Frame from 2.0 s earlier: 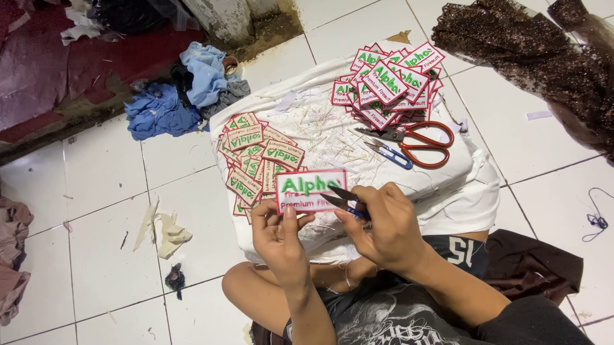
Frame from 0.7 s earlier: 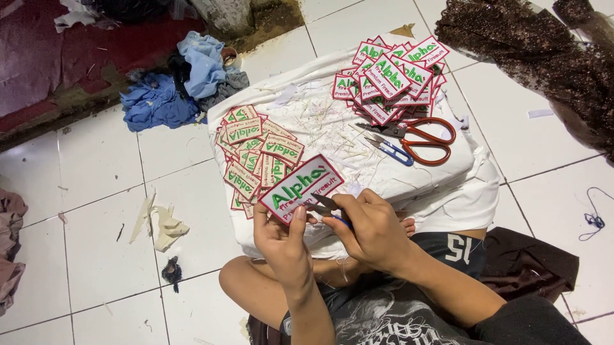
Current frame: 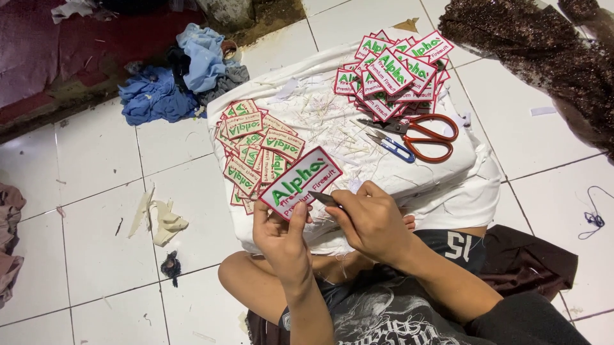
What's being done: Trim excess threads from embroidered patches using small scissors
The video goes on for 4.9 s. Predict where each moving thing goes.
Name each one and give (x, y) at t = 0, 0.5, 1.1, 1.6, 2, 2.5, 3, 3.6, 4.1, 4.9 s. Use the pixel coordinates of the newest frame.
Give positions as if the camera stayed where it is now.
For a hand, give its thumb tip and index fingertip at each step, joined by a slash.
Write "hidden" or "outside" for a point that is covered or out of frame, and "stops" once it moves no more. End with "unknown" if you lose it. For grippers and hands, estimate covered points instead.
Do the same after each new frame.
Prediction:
red-bordered Alpha embroidered patch: (300, 183) (293, 177) (297, 177) (297, 180) (300, 181) (301, 180) (301, 178) (311, 177) stops
left hand: (300, 203)/(280, 192) (292, 199)/(291, 195) (295, 200)/(295, 219) (295, 201)/(296, 201) (300, 203)/(302, 208) (300, 202)/(304, 211) (302, 202)/(306, 215) (306, 202)/(308, 197) (300, 206)/(306, 210) (308, 204)/(314, 213)

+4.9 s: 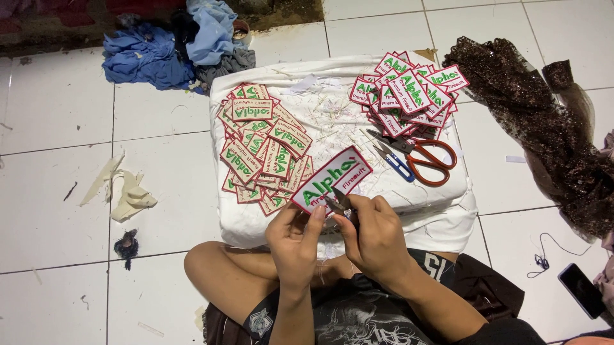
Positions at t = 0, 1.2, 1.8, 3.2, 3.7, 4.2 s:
red-bordered Alpha embroidered patch: (332, 180) (329, 183) (316, 193) (301, 193) (298, 187) (301, 184)
dark blue thread snips with black blades: (347, 209) (350, 208) (380, 206) (352, 210) (360, 209) (355, 210)
left hand: (320, 207)/(323, 217) (314, 207)/(315, 221) (297, 208)/(299, 203) (319, 208)/(318, 223) (310, 208)/(312, 216) (307, 209)/(304, 234)
right hand: (338, 217)/(345, 203) (340, 214)/(351, 204) (357, 209)/(370, 199) (338, 218)/(356, 210) (344, 216)/(360, 204) (339, 216)/(358, 206)

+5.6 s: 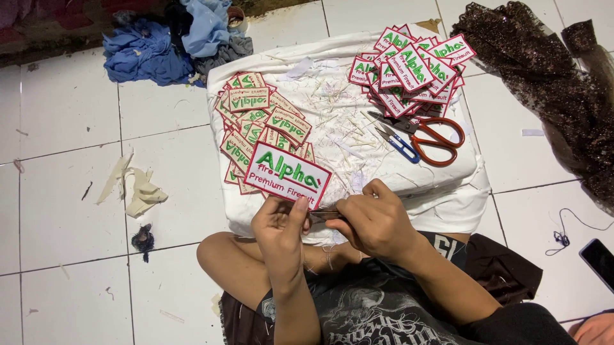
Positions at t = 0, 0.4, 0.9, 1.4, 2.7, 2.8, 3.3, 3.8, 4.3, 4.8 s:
red-bordered Alpha embroidered patch: (288, 175) (290, 176) (283, 177) (291, 176) (285, 180) (284, 179) (288, 193) (288, 191) stops
dark blue thread snips with black blades: (335, 215) (335, 215) (339, 215) (336, 216) (348, 204) (351, 200) (350, 197) (349, 200) stops
left hand: (304, 198)/(303, 195) (305, 198)/(305, 195) (301, 200)/(299, 195) (305, 201)/(306, 196) (305, 200)/(302, 213) (305, 198)/(302, 205) (310, 206)/(299, 200) (307, 210)/(290, 196) (310, 208)/(290, 192) (311, 207)/(300, 200)
right hand: (326, 222)/(336, 211) (327, 224)/(337, 212) (330, 226)/(342, 209) (328, 228)/(338, 212) (339, 211)/(351, 211) (345, 206)/(356, 204) (342, 201)/(348, 191) (337, 203)/(344, 192) (336, 204)/(345, 196) (334, 211)/(349, 196)

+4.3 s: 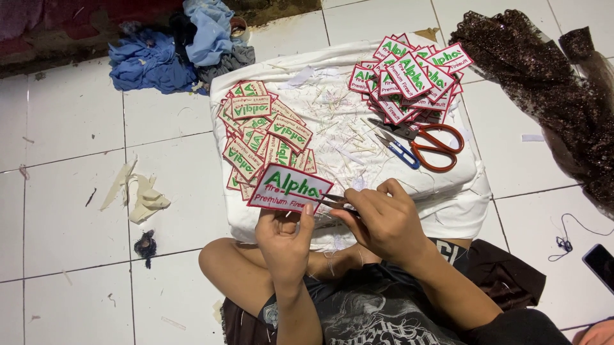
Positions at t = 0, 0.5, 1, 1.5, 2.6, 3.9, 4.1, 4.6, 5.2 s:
red-bordered Alpha embroidered patch: (290, 189) (291, 191) (292, 189) (287, 193) (291, 196) (293, 208) (295, 209) (297, 206) (294, 203)
left hand: (309, 210)/(289, 195) (310, 209)/(299, 202) (309, 208)/(300, 205) (305, 207)/(300, 206) (308, 208)/(303, 205) (312, 210)/(302, 207) (313, 211)/(302, 206) (311, 213)/(308, 220) (308, 213)/(294, 201)
right hand: (334, 207)/(343, 198) (332, 213)/(346, 198) (334, 218)/(344, 202) (336, 213)/(348, 197) (332, 214)/(347, 199) (333, 218)/(343, 202) (335, 216)/(347, 205) (342, 218)/(349, 207) (340, 221)/(350, 207)

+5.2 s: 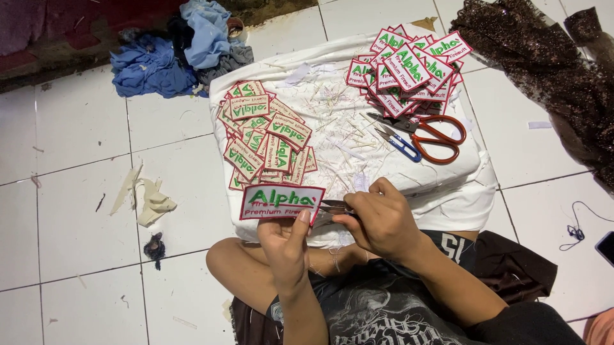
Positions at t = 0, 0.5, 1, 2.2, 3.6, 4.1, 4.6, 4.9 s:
red-bordered Alpha embroidered patch: (282, 203) (286, 205) (324, 200) (380, 57) stops
red-bordered Alpha embroidered patch: hidden hidden (279, 193) (267, 187) (324, 161) (331, 171) (332, 166) (319, 161)
dark blue thread snips with black blades: (344, 208) (343, 204) (364, 194) (443, 111) (373, 141) (379, 147) (386, 157) (356, 191)
left hand: (305, 211)/(291, 200) (308, 209)/(306, 214) (334, 210)/(328, 205) (285, 191)/(253, 185) (293, 160)/(277, 143) (334, 167)/(329, 166) (313, 171)/(314, 173) (295, 170)/(299, 170)
right hand: (336, 218)/(346, 205) (333, 214)/(344, 201) (341, 204)/(350, 183) (430, 105)/(445, 89) (352, 144)/(348, 153) (351, 150)/(353, 163) (354, 152)/(376, 140) (340, 193)/(352, 177)

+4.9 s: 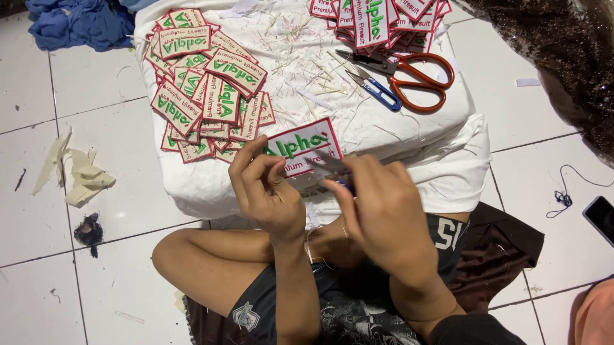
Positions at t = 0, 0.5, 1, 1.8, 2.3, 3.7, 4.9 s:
red-bordered Alpha embroidered patch: (302, 149) (294, 145) (305, 152) (316, 144) (319, 148) (309, 139) (327, 149)
dark blue thread snips with black blades: (342, 180) (314, 171) (357, 159) (377, 146) (373, 146) (325, 167) (329, 164)
left hand: (275, 158)/(280, 158) (265, 159)/(273, 163) (267, 166)/(274, 169) (280, 159)/(278, 158) (298, 174)/(300, 171) (291, 175)/(254, 168) (289, 167)/(276, 154)
right hand: (325, 183)/(338, 165) (305, 180)/(316, 169) (320, 161)/(338, 136) (345, 142)/(346, 147) (342, 142)/(347, 144) (314, 175)/(323, 160) (318, 170)/(327, 155)

